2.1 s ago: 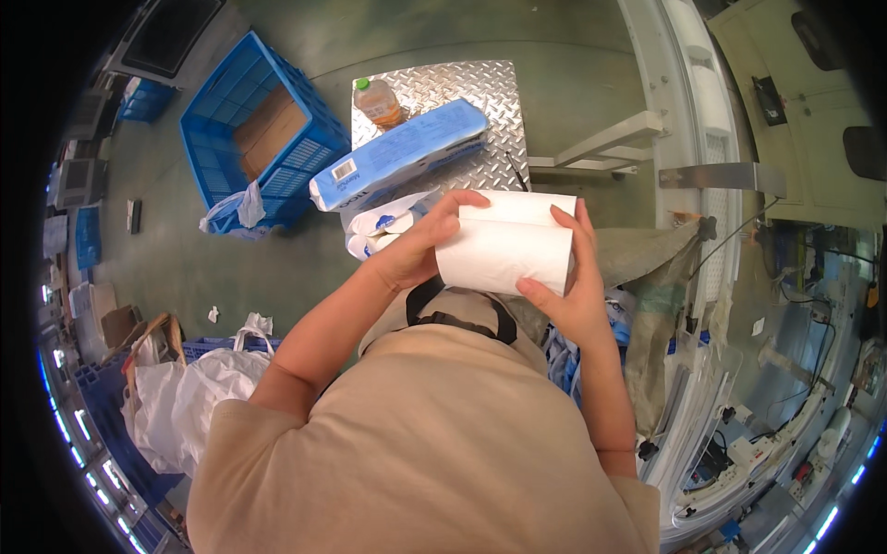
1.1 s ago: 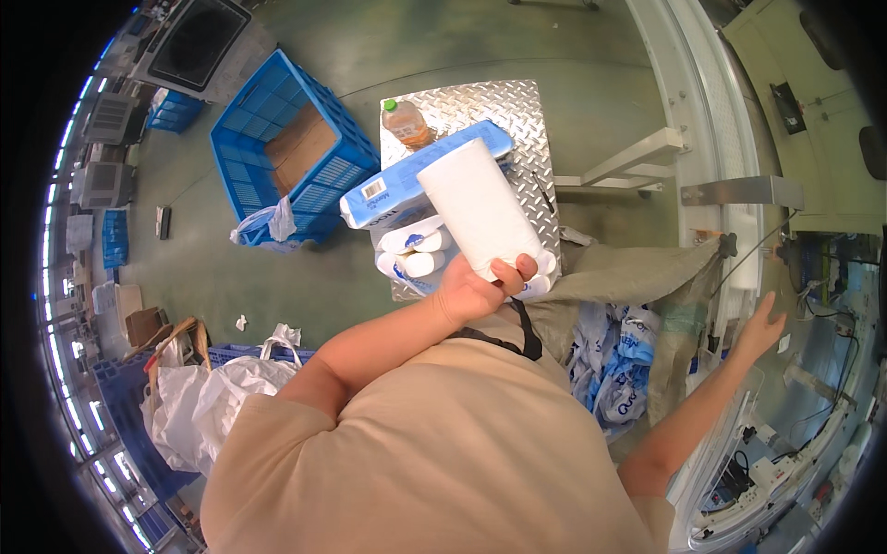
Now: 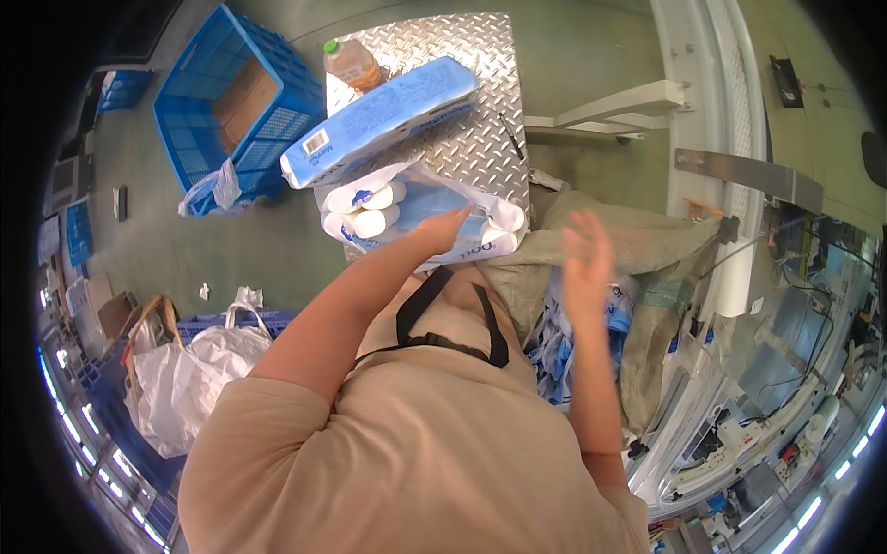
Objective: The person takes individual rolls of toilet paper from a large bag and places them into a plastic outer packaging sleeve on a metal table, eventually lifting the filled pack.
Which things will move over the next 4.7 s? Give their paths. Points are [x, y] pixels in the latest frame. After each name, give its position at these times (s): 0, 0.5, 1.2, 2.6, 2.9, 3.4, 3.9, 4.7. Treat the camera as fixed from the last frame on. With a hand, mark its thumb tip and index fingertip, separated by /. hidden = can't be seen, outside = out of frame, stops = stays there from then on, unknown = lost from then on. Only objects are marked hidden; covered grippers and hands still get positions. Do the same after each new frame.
white toilet paper roll: [507, 216] [494, 209] [467, 195] [764, 297] [766, 290] hidden hidden hidden
white toilet paper roll: [500, 241] [491, 229] [445, 240] [529, 249] [533, 243] [572, 254] [742, 281] hidden
white toilet paper roll: [370, 222] [370, 222] [370, 222] [370, 222] [370, 222] [370, 222] [370, 222] [388, 218]
opened plastic toilet paper wrapper: [423, 219] [420, 213] [379, 215] [379, 215] [379, 215] [379, 215] [432, 211] [450, 205]
left hand: [451, 238]/[464, 215] [480, 243]/[507, 211] [418, 236]/[423, 156] [451, 208]/[466, 182] [453, 205]/[467, 177] [519, 214]/[520, 175] [357, 211]/[326, 218] [366, 211]/[354, 216]
right hand: [582, 242]/[604, 221] [527, 221]/[520, 224] [531, 200]/[522, 177] [725, 333]/[750, 325] [740, 321]/[767, 323] [694, 279]/[718, 234] [762, 299]/[758, 300] [401, 231]/[373, 192]

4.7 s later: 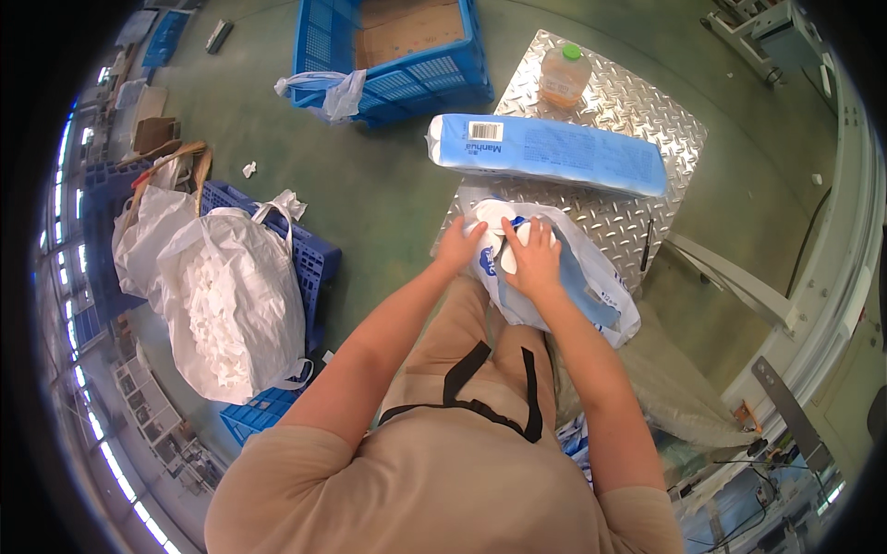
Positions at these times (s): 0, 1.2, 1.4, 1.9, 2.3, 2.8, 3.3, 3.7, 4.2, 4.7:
white toilet paper roll: [527, 235] [744, 471] [756, 447] [756, 447] [756, 447] hidden hidden hidden hidden hidden
white toilet paper roll: [513, 259] [723, 413] [730, 396] [713, 467] [750, 445] hidden hidden hidden hidden hidden
white toilet paper roll: [493, 213] [493, 213] [493, 213] [493, 213] [493, 213] [493, 213] [508, 222] [531, 230] [566, 231] [718, 371]
white toilet paper roll: [484, 245] [484, 245] [484, 245] [484, 245] [484, 245] [484, 245] [508, 252] [526, 257] [545, 263] [638, 366]
opened plastic toilet paper wrapper: [561, 270] [608, 350] [608, 350] [608, 350] [608, 350] [546, 271] [562, 262] [582, 262] [579, 256] [583, 275]
left hand: [481, 225]/[462, 218] [699, 343]/[704, 388] [687, 389]/[695, 404] [690, 378]/[688, 352] [498, 232]/[460, 190] [498, 222]/[494, 220] [501, 221]/[501, 223] [503, 220]/[507, 225] [489, 220]/[489, 223] [647, 367]/[648, 298]
right hand: [510, 272]/[509, 221] [744, 495]/[737, 483] [753, 472]/[753, 478] [710, 477]/[735, 448] [749, 468]/[742, 465] [538, 270]/[552, 235] [529, 266]/[511, 229] [529, 258]/[521, 222] [550, 241]/[580, 217] [694, 379]/[710, 361]

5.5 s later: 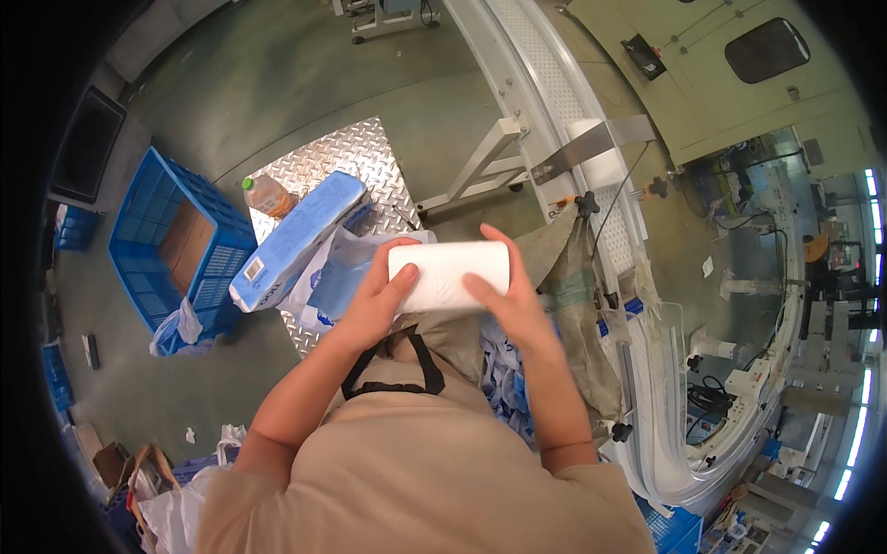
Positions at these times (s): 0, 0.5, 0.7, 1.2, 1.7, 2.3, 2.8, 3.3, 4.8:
white toilet paper roll: [448, 274] [624, 223] hidden hidden hidden hidden hidden hidden hidden
opened plastic toilet paper wrapper: [342, 281] [342, 281] [342, 281] [346, 323] [530, 331] [511, 335] [477, 370] stops
full blue and white toilet paper pack: [298, 241] [298, 241] [298, 241] [304, 238] [308, 284] [317, 333] [327, 325] [316, 287] [343, 316]
left hand: [409, 263]/[416, 240] [318, 317]/[283, 321] [301, 327]/[262, 326] [280, 281]/[266, 236] [281, 296]/[294, 298] [270, 333]/[289, 340] [269, 327]/[288, 324] [256, 337]/[277, 324] [270, 349]/[280, 345]
right hand: [491, 269]/[509, 226] [656, 234]/[664, 242] [497, 220]/[510, 199] [437, 319]/[427, 318] [527, 339]/[539, 336] [522, 318]/[522, 312] [403, 235]/[391, 241] [327, 233]/[329, 225] [363, 283]/[385, 284]

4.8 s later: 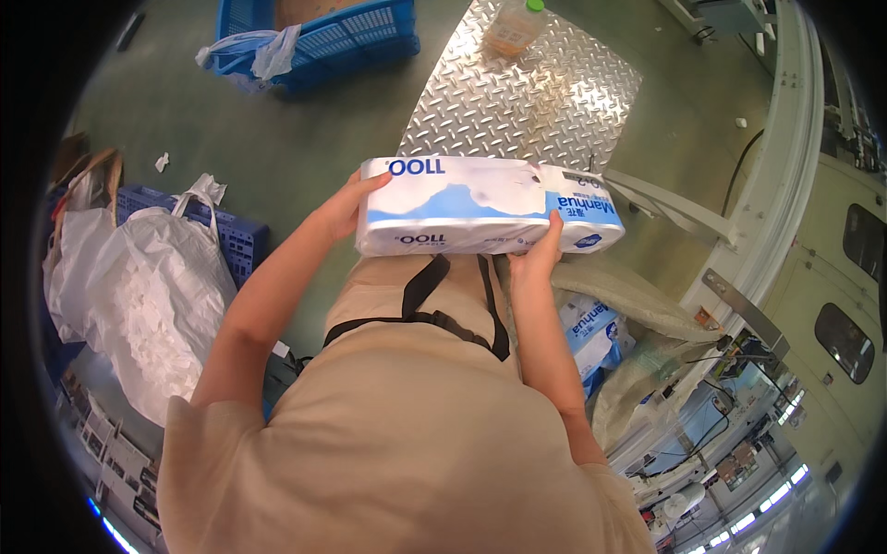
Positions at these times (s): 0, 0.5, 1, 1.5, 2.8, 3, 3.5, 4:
full blue and white toilet paper pack: [488, 206] [478, 203] [486, 167] [491, 162] [493, 163] [499, 165] [478, 185] [482, 183]
left hand: [389, 174]/[387, 169] [404, 147]/[395, 164] [406, 94]/[406, 109] [395, 115]/[390, 124] [394, 115]/[396, 120] [401, 118]/[400, 118] [410, 159]/[392, 152] [408, 158]/[375, 145]
right hand: [555, 213]/[549, 220] [568, 234]/[580, 239] [584, 193]/[580, 200] [579, 199]/[577, 201] [587, 220]/[583, 219] [584, 237]/[582, 233] [516, 186]/[521, 176] [562, 235]/[564, 229]

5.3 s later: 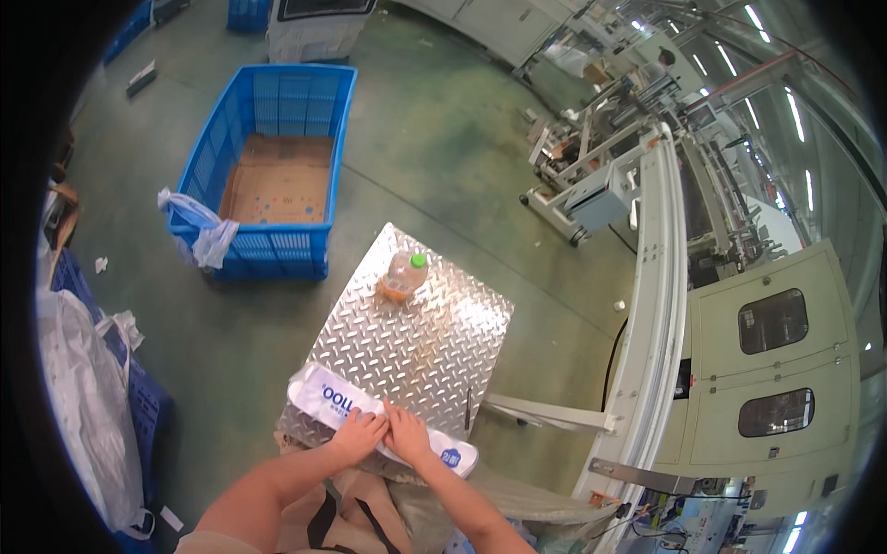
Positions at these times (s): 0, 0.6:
right hand: [391, 430]/[390, 401] [408, 414]/[407, 407]

